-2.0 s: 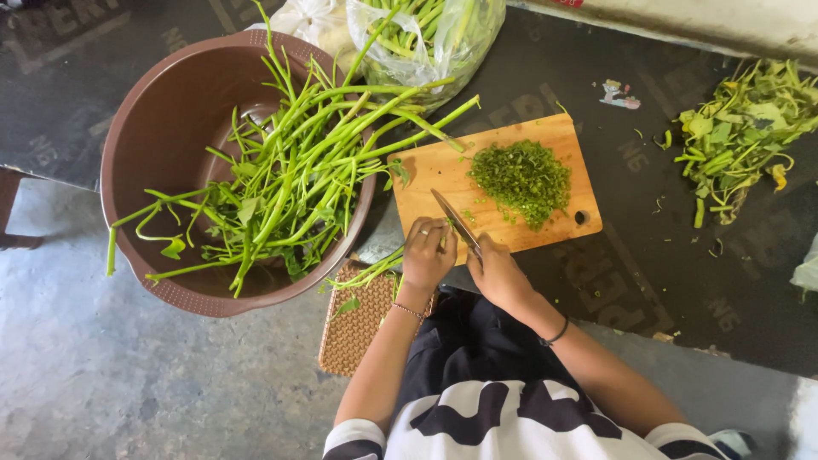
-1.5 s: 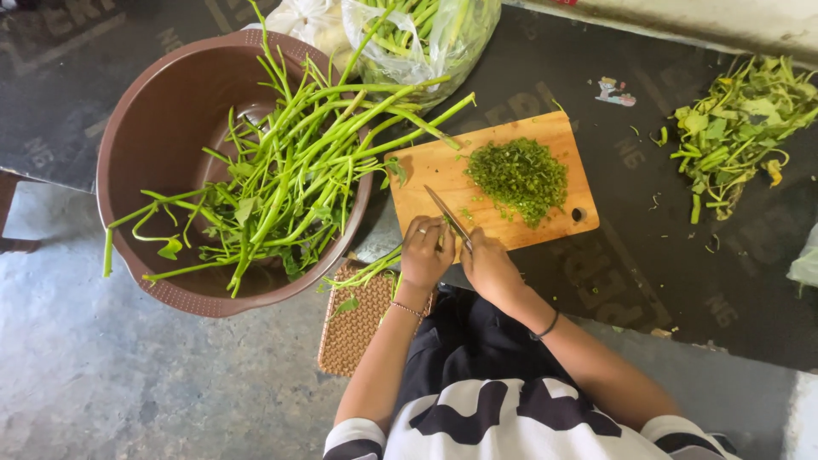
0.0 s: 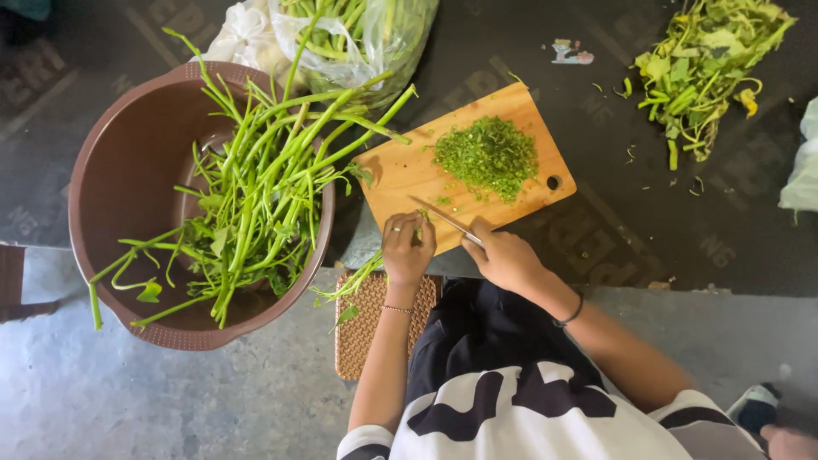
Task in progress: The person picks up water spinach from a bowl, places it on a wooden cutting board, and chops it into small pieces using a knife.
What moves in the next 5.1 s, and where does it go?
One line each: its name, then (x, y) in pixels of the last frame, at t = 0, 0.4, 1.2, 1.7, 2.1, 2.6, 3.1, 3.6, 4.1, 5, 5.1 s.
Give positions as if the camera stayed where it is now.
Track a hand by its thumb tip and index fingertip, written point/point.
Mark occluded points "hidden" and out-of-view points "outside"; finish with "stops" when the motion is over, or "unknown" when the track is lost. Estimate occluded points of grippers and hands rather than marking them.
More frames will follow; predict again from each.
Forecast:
small kitchen knife: (455, 225) (483, 206) (478, 221) (480, 219) (474, 218) (471, 219) (474, 218) (474, 221) (475, 223) (468, 219) (467, 219)
small bunch of water spinach stems: (372, 264) (374, 264) (385, 260) (397, 247) stops
left hand: (421, 220)/(418, 221) (424, 219)/(420, 221) (442, 220)/(439, 221) (454, 209)/(452, 205) (444, 201)/(444, 198) (447, 208)/(445, 196) (447, 202)/(444, 200) (445, 201)/(439, 198) (451, 203)/(448, 199) stops
right hand: (466, 240)/(477, 234) (493, 225)/(506, 223) (488, 243)/(498, 235) (491, 246)/(497, 236) (481, 247)/(489, 240) (480, 252)/(489, 246) (480, 250)/(488, 241) (483, 256)/(491, 254) (482, 257)/(490, 255) (478, 252)/(490, 242) (477, 251)/(492, 233)

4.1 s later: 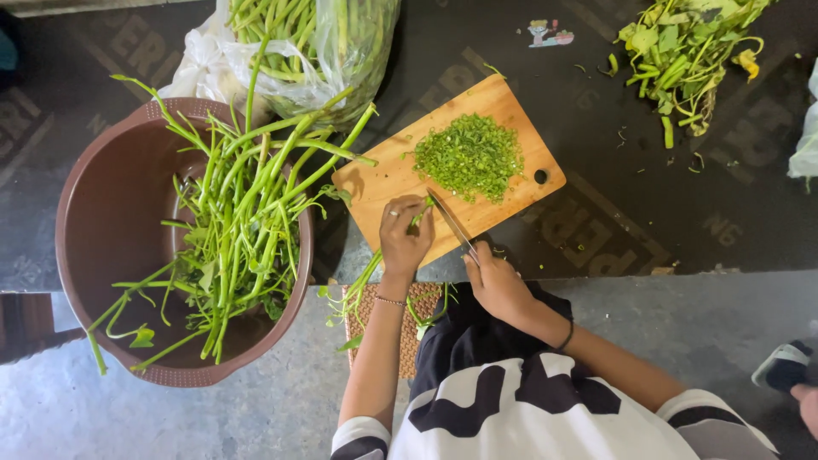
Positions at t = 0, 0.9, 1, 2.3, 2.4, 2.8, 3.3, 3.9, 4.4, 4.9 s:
small kitchen knife: (456, 227) (449, 224) (448, 224) (425, 200) (420, 194) (428, 202) (455, 228) (450, 219) (448, 219) (442, 216)
right hand: (467, 262)/(476, 258) (462, 256)/(475, 245) (461, 256)/(476, 235) (436, 230)/(451, 215) (432, 224)/(448, 209) (443, 231)/(457, 218) (470, 253)/(484, 232) (465, 246)/(477, 226) (462, 249)/(475, 230) (453, 247)/(468, 232)

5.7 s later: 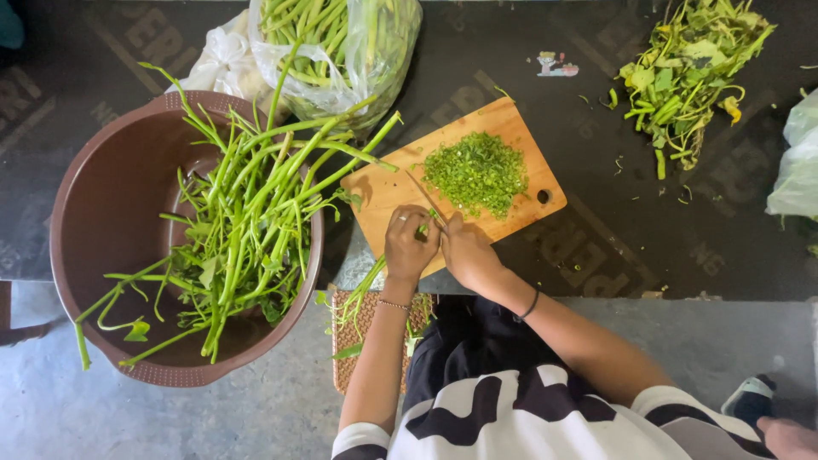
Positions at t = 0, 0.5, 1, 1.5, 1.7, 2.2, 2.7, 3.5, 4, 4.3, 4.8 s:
small kitchen knife: (432, 204) (461, 237) (462, 231) (460, 238) (460, 238) (447, 223) (434, 210) (465, 243) (470, 233) (465, 233) (460, 237)
right hand: (443, 239)/(457, 228) (475, 265)/(488, 247) (478, 265)/(490, 243) (473, 267)/(485, 245) (471, 268)/(484, 250) (458, 251)/(471, 241) (447, 240)/(459, 234) (481, 275)/(494, 271) (484, 264)/(496, 259) (478, 263)/(489, 250) (472, 266)/(484, 244)

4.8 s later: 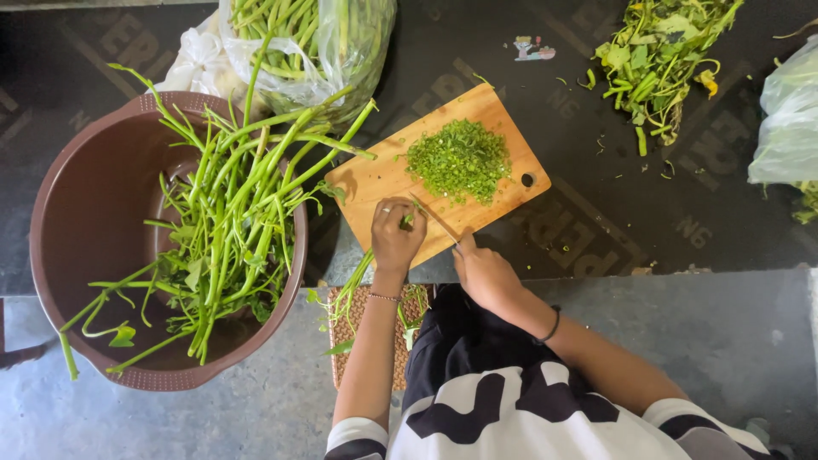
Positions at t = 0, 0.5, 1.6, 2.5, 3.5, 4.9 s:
small kitchen knife: (444, 226) (441, 224) (430, 210) (435, 218) (440, 221) (427, 217)
right hand: (457, 255)/(468, 231) (455, 254)/(469, 232) (442, 239)/(454, 231) (449, 247)/(461, 239) (456, 251)/(468, 229) (439, 244)/(450, 241)

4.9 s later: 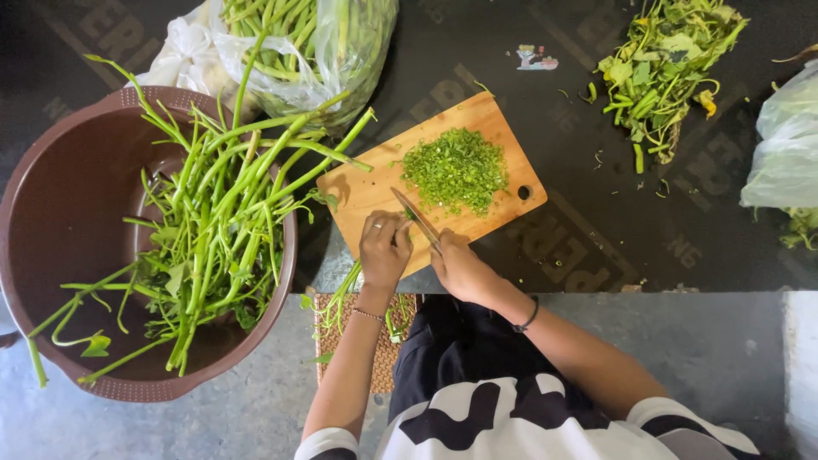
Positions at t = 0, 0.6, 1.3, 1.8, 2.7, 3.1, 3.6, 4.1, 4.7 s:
small kitchen knife: (422, 224) (420, 221) (435, 239) (430, 233) (429, 238) (431, 236) (419, 225) (429, 236) (424, 232)
right hand: (433, 252)/(444, 249) (430, 248)/(442, 244) (451, 272)/(463, 268) (446, 259)/(458, 249) (446, 266)/(457, 252) (448, 261)/(458, 249) (445, 244)/(451, 236) (443, 263)/(455, 253) (438, 261)/(452, 240)

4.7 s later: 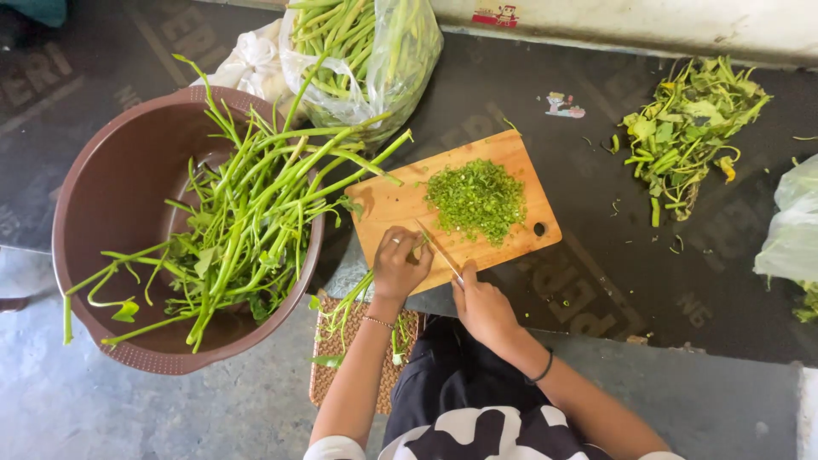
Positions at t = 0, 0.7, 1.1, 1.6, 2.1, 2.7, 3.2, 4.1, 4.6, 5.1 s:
small kitchen knife: (445, 254) (451, 258) (445, 258) (450, 256) (448, 257) (440, 250) (435, 243) (466, 253) (450, 258) (446, 257)
right hand: (455, 283)/(471, 265) (456, 286)/(470, 276) (455, 285)/(467, 279) (459, 288)/(472, 274) (457, 286)/(469, 279) (450, 280)/(461, 276) (445, 270)/(457, 268) (477, 283)/(491, 268) (460, 285)/(475, 278) (457, 286)/(470, 279)

